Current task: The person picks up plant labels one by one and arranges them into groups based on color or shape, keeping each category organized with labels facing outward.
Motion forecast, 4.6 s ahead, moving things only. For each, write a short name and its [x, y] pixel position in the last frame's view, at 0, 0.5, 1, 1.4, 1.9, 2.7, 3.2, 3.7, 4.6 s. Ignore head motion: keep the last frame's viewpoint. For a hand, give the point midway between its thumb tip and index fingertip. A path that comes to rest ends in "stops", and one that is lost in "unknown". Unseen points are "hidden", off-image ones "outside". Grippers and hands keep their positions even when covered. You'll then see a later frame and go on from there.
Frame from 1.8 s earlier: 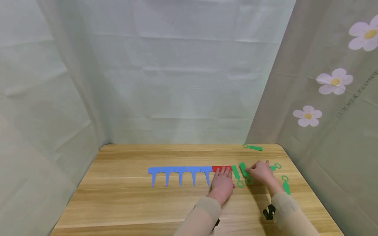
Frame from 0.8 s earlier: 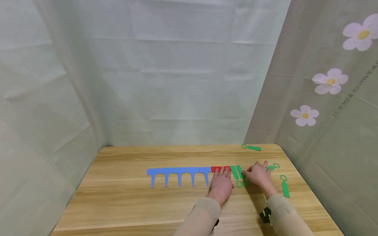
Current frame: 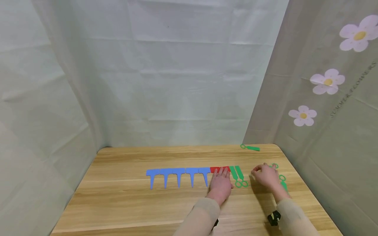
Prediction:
green plant label with ring: [272, 167] [272, 167] [272, 167] [272, 167] [272, 167] [267, 170] [265, 164] [262, 158] [262, 169]
right hand: [248, 172] [262, 172] [258, 173] [258, 173] [259, 173] [259, 173] [260, 172] [253, 156] [257, 163]

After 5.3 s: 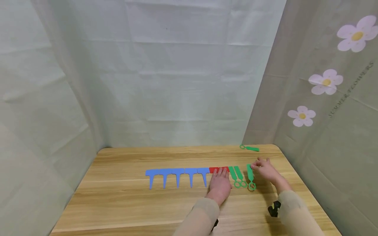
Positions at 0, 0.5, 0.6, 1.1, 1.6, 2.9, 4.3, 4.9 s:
right hand: [245, 167] [244, 166] [244, 166] [242, 166] [241, 166] [247, 167] [255, 155] [255, 152]

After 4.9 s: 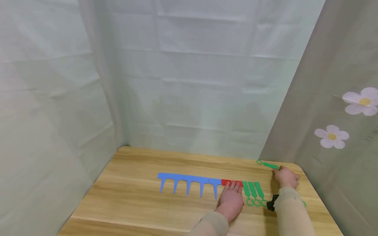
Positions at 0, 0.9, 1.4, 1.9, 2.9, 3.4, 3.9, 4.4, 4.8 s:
green plant label with ring: [268, 165] [267, 165] [267, 167] [268, 167] [277, 175] [278, 189] [276, 194] [269, 193] [268, 192]
right hand: [272, 168] [271, 171] [271, 173] [271, 175] [281, 170] [277, 180] [271, 184] [263, 182] [261, 182]

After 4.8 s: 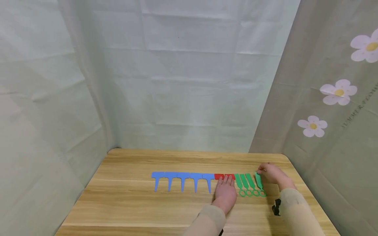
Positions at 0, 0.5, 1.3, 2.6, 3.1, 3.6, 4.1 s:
right hand: [253, 173] [251, 173] [258, 176] [285, 207] [288, 207] [290, 206] [290, 204]

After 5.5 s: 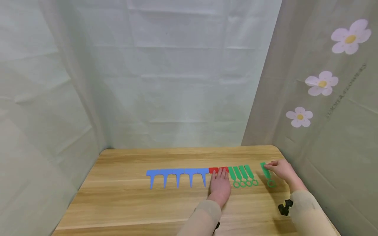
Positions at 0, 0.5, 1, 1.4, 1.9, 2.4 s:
green plant label with ring: [267, 174] [260, 172] [259, 172] stops
right hand: [260, 167] [256, 167] [255, 168] [253, 169] [252, 169] [255, 167]

